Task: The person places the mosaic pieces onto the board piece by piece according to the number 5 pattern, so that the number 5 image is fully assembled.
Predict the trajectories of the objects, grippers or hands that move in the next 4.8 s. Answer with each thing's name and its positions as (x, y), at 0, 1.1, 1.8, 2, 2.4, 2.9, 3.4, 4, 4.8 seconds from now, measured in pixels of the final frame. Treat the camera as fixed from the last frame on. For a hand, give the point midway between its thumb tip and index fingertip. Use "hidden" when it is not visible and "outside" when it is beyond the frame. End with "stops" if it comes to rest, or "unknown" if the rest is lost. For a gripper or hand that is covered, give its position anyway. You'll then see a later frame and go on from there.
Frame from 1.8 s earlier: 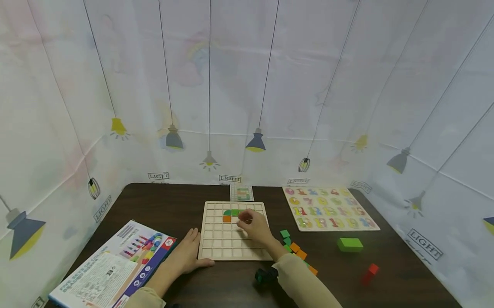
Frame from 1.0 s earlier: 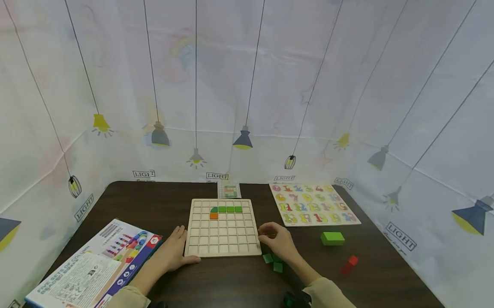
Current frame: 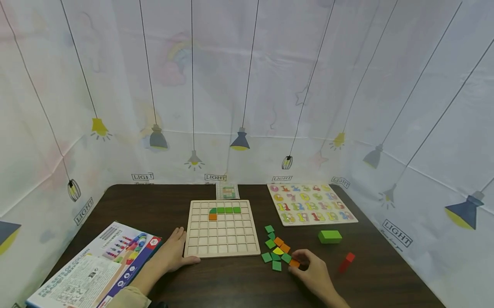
orange square tile: (294, 264) (294, 257) (268, 235) (262, 231) (252, 228) (238, 225) (223, 223) (213, 222) (213, 222)
right hand: (296, 257) (301, 250) (275, 230) (269, 226) (259, 222) (245, 220) (232, 217) (223, 216) (223, 218)

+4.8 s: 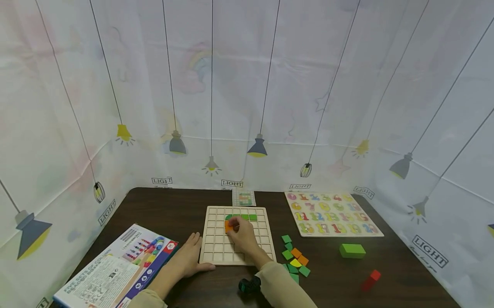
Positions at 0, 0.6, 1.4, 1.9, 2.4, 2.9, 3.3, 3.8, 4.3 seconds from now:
orange square tile: (303, 260) (303, 260) (303, 260) (303, 260) (303, 260) (303, 260) (302, 259) (304, 255) (297, 243)
right hand: (238, 224) (238, 224) (266, 230) (284, 239) (303, 247) (311, 254) (311, 253) (312, 249) (303, 238)

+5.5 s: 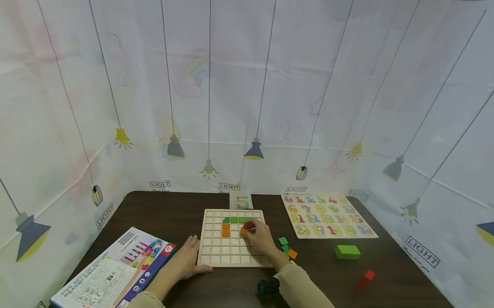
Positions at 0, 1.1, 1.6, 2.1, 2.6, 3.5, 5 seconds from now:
orange square tile: (293, 254) (293, 254) (293, 254) hidden hidden (292, 252) (265, 235)
right hand: (253, 226) (246, 225) (260, 226) (278, 233) (294, 242) (300, 246) (274, 229)

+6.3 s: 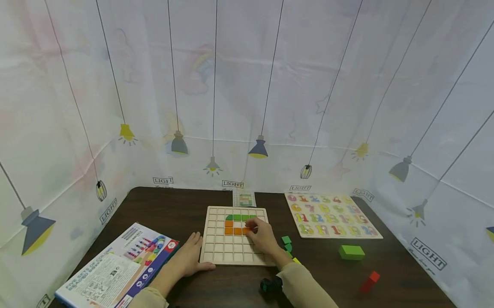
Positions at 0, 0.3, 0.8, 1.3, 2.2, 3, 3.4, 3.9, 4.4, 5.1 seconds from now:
yellow quarter-circle tile: (296, 261) (296, 261) (296, 261) (296, 261) (294, 259) (298, 254) (296, 249) (280, 237) (264, 232) (254, 229)
right hand: (255, 225) (261, 224) (283, 228) (294, 241) (302, 251) (304, 248) (302, 244) (286, 232) (271, 226) (261, 224)

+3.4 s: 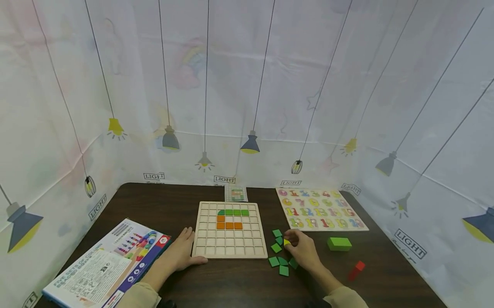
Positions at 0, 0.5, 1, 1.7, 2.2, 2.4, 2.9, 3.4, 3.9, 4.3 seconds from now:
yellow quarter-circle tile: (286, 242) (271, 231) (256, 226) (246, 224) stops
right hand: (292, 237) (277, 226) (263, 221) (253, 219) (253, 219) (257, 218) (270, 220) (286, 225) stops

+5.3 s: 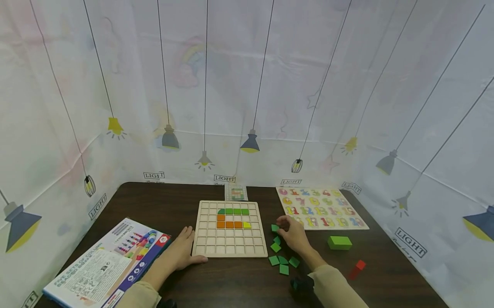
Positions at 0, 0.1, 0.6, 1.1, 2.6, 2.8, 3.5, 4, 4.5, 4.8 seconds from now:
green square tile: (275, 228) (272, 227) (256, 230) (248, 231) stops
green square tile: (294, 262) (294, 262) (294, 262) (294, 262) (294, 262) (294, 262) (293, 261) (294, 259) (291, 253) (281, 244)
right hand: (284, 223) (282, 222) (267, 224) (258, 225) (287, 240) (294, 245) (302, 254) (302, 254) (299, 247) (289, 238)

